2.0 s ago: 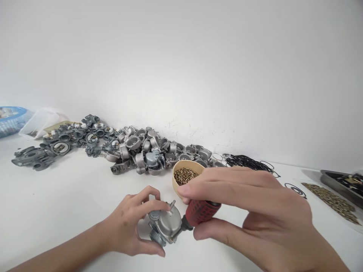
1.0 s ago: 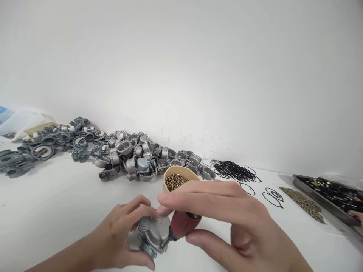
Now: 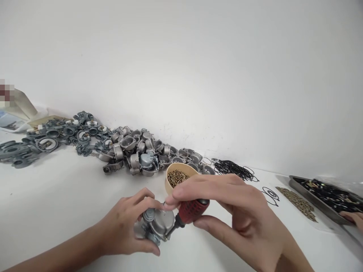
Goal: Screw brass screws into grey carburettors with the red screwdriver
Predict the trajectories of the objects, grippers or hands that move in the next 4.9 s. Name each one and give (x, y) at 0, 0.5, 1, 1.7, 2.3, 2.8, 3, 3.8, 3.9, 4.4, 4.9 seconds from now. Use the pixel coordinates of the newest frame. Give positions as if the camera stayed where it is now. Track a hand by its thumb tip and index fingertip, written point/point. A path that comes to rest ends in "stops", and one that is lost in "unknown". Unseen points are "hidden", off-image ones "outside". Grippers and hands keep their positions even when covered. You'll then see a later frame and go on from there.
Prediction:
red-handled screwdriver: (186, 214) (183, 213) (189, 208) (218, 166) (196, 180) stops
grey carburettor with silver cover: (157, 224) (155, 221) (157, 223) (160, 223) (170, 223) (180, 232) (243, 204) (281, 202) (279, 200) (313, 215) (313, 215)
left hand: (161, 254)/(161, 209) (161, 253)/(161, 209) (161, 248)/(162, 211) (151, 237)/(163, 210) (157, 237)/(159, 195) (165, 229)/(173, 198) (157, 217)/(166, 198) (153, 237)/(167, 230) (152, 235)/(167, 229) (134, 178)/(141, 178) (94, 147)/(85, 136)
right hand: (190, 221)/(172, 199) (184, 219)/(172, 199) (190, 214)/(180, 192) (218, 171)/(228, 172) (185, 219)/(181, 193) (171, 252)/(168, 217) (213, 206)/(221, 180) (264, 195)/(274, 185) (263, 194)/(274, 185) (256, 180)/(255, 180) (167, 230)/(168, 241)

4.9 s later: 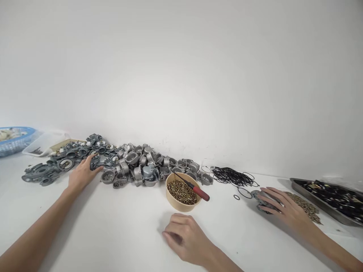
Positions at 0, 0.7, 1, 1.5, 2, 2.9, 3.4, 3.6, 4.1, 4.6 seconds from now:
grey carburettor body with white float: (96, 162) (140, 186) (162, 224) (163, 223) (162, 222) stops
left hand: (102, 164)/(94, 155) (134, 188)/(146, 186) (163, 239)/(172, 240) (147, 209)/(158, 201) (156, 218)/(161, 209) stops
right hand: (166, 231)/(169, 243) (167, 225)/(163, 205) (159, 248)/(156, 205) (156, 245)/(162, 211) (165, 241)/(162, 203) (159, 238)/(158, 210) (164, 230)/(159, 210) (164, 229)/(160, 213) (164, 226)/(162, 211) (165, 226)/(162, 210)

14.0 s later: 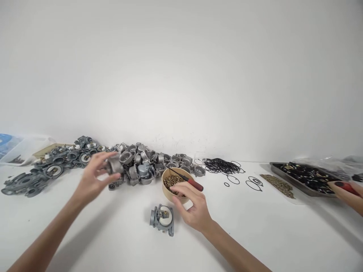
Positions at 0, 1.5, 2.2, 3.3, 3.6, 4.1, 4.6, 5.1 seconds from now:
grey carburettor body with white float: (163, 219) (161, 220) (157, 212) stops
silver carburettor bowl cover: (114, 165) (165, 214) (160, 206) stops
small brass screw: hidden hidden hidden (157, 209) (154, 207) (148, 200) (149, 210) (149, 210)
small brass screw: hidden hidden hidden (161, 207) (164, 201) (165, 195) (166, 200) (166, 201)
left hand: (121, 171)/(118, 155) (161, 232)/(160, 194) (157, 224)/(159, 187) (157, 212)/(160, 208) (152, 206)/(156, 208) (147, 198)/(151, 186) (146, 209)/(153, 202) (146, 209)/(151, 207)
right hand: (175, 195)/(170, 190) (177, 182)/(172, 184) (168, 185)/(172, 183) (162, 207)/(160, 206) (167, 201)/(162, 198) (168, 195)/(166, 197) (166, 201)/(167, 203) (168, 202)/(167, 205)

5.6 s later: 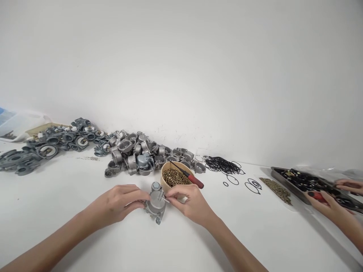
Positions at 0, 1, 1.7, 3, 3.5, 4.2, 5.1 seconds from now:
red-handled screwdriver: (188, 175) (188, 175) (188, 175) (188, 175) (188, 175) (188, 175) (214, 148)
small brass screw: (166, 196) (165, 197) (166, 196) (167, 198) (166, 198) (166, 201) (164, 210)
left hand: (142, 201)/(150, 201) (143, 199)/(150, 197) (145, 201)/(153, 202) (145, 200)/(155, 203) (145, 202)/(156, 204) (142, 198)/(156, 202) (155, 224)/(161, 192)
right hand: (167, 197)/(166, 201) (167, 197)/(165, 201) (169, 196)/(168, 202) (170, 198)/(167, 204) (171, 198)/(167, 207) (170, 202)/(168, 210) (221, 154)/(216, 152)

